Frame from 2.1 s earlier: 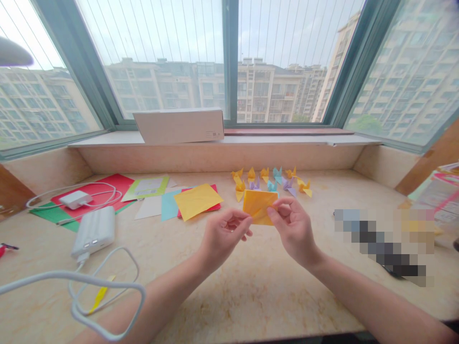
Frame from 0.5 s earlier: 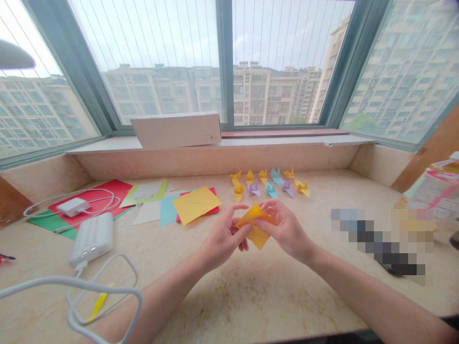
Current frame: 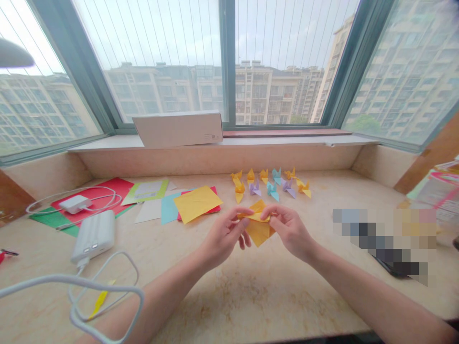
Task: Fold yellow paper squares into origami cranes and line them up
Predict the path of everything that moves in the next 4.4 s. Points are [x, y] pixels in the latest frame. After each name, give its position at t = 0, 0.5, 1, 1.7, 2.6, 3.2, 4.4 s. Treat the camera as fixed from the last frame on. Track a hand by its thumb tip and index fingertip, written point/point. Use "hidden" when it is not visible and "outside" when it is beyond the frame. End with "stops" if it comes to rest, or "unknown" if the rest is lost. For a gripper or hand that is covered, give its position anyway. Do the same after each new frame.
partly folded yellow origami paper: [258, 225] [259, 225] [263, 222] [260, 225] [258, 216] [256, 214] [255, 212]
left hand: [251, 219]/[253, 217] [248, 216]/[251, 216] [251, 222]/[250, 221] [252, 222]/[252, 222] [252, 220]/[254, 219] [254, 223]/[256, 222] [255, 228]/[254, 226]
right hand: [265, 219]/[263, 221] [267, 216]/[265, 218] [270, 214]/[270, 217] [263, 216]/[264, 215] [268, 214]/[263, 198] [263, 216]/[263, 212] [260, 213]/[262, 205]

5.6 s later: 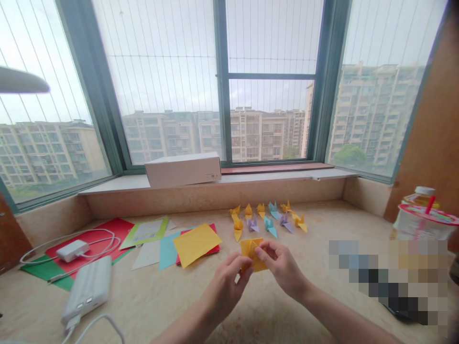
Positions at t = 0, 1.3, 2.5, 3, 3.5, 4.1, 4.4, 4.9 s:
partly folded yellow origami paper: [254, 253] [252, 251] [254, 253] [258, 252] [256, 256] [251, 256] [252, 259] [251, 262]
left hand: [249, 269]/[253, 273] [240, 263]/[247, 260] [252, 257]/[253, 269] [255, 259]/[257, 271] [258, 265]/[260, 277] [259, 264]/[261, 277] [254, 259]/[255, 287] [259, 265]/[261, 271]
right hand: [256, 250]/[256, 256] [258, 248]/[258, 259] [260, 247]/[260, 255] [263, 245]/[262, 250] [261, 249]/[264, 234] [257, 253]/[256, 256] [257, 253]/[254, 253] [259, 254]/[258, 253]

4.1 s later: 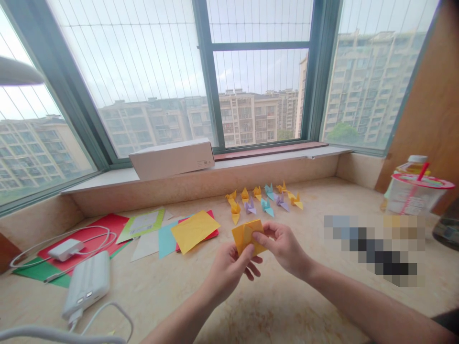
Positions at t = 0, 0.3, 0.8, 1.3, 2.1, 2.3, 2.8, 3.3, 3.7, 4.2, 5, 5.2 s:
partly folded yellow origami paper: [248, 238] [249, 240] [249, 243] [242, 242] [247, 249] [249, 251] [249, 252] [249, 250] [248, 252] [248, 251] [251, 249] [252, 244]
left hand: [256, 245]/[259, 256] [252, 240]/[254, 265] [256, 245]/[258, 251] [248, 240]/[254, 244] [245, 239]/[244, 243] [251, 244]/[249, 252] [250, 244]/[253, 254] [248, 244]/[250, 255] [249, 241]/[249, 246] [246, 239]/[247, 247] [255, 250]/[253, 238] [251, 244]/[252, 229]
right hand: [254, 234]/[253, 237] [254, 234]/[251, 234] [256, 235]/[255, 234] [256, 245]/[244, 235] [253, 236]/[251, 240] [253, 239]/[252, 244] [253, 238]/[253, 245] [256, 238]/[253, 244] [257, 236]/[255, 244] [259, 235]/[258, 246] [261, 235]/[260, 240] [261, 230]/[259, 227]

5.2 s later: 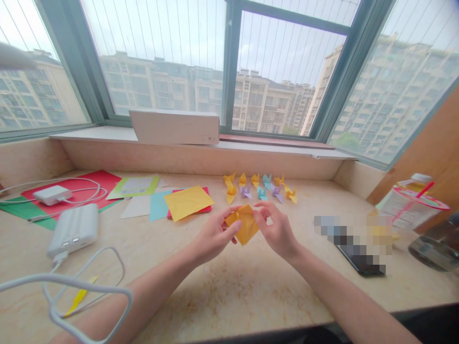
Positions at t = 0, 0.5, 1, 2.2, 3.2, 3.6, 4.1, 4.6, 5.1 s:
partly folded yellow origami paper: [244, 224] [241, 222] [237, 216] [242, 218] [244, 217] [246, 216] [241, 214] [244, 219] [242, 220]
left hand: [244, 223]/[246, 210] [236, 221]/[240, 218] [234, 216]/[239, 202] [239, 223]/[238, 198] [237, 222]/[251, 211] [243, 227]/[249, 209] [232, 220]/[243, 206] [237, 224]/[246, 220] [240, 220]/[242, 220]
right hand: [256, 213]/[254, 209] [257, 219]/[248, 218] [245, 230]/[240, 221] [259, 215]/[257, 220] [255, 210]/[256, 205] [249, 217]/[248, 205] [254, 221]/[252, 203] [253, 220]/[254, 213] [254, 215]/[251, 212]

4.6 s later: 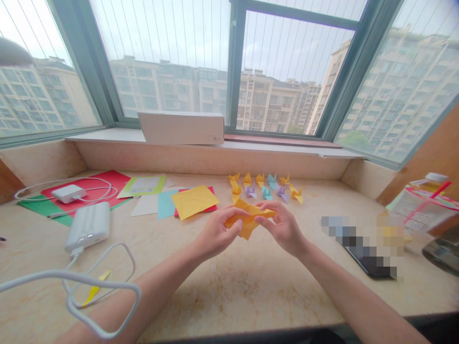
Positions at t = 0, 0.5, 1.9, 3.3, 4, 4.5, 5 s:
partly folded yellow origami paper: [249, 218] [248, 219] [248, 224] [246, 229] [249, 228] [248, 224] [248, 223]
left hand: [242, 223]/[251, 219] [245, 219]/[247, 219] [250, 217]/[253, 219] [250, 216]/[252, 218] [251, 217]/[249, 226] [251, 218]/[248, 217] [256, 223]/[249, 215]
right hand: [259, 219]/[260, 212] [259, 215]/[257, 211] [260, 222]/[254, 219] [257, 215]/[253, 215] [266, 205]/[261, 202] [256, 212]/[253, 216] [256, 215]/[257, 222]

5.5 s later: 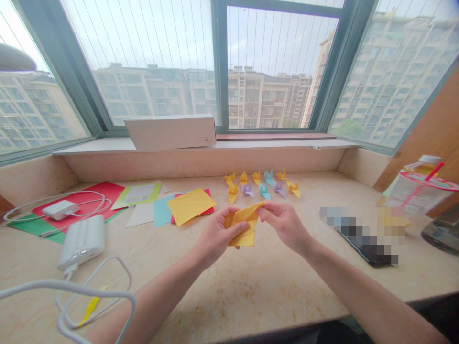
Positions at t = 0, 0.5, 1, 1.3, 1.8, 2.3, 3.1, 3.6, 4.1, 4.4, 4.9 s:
partly folded yellow origami paper: [245, 225] [245, 232] [241, 240] [239, 243] [240, 243] [241, 242] [241, 240] [239, 239] [239, 241] [239, 242] [247, 239]
left hand: [252, 223]/[245, 217] [248, 217]/[248, 225] [251, 222]/[244, 232] [250, 224]/[248, 231] [257, 234]/[251, 229] [250, 222]/[250, 230] [255, 230]/[250, 227] [253, 226]/[247, 230] [247, 219]/[246, 232] stops
right hand: [256, 210]/[250, 213] [253, 214]/[249, 217] [256, 212]/[247, 209] [252, 221]/[248, 217] [252, 219]/[248, 215] [253, 219]/[248, 208] [257, 213]/[248, 214] [252, 219]/[256, 230] [251, 223]/[248, 227] [250, 225]/[249, 226] [252, 219]/[249, 214]

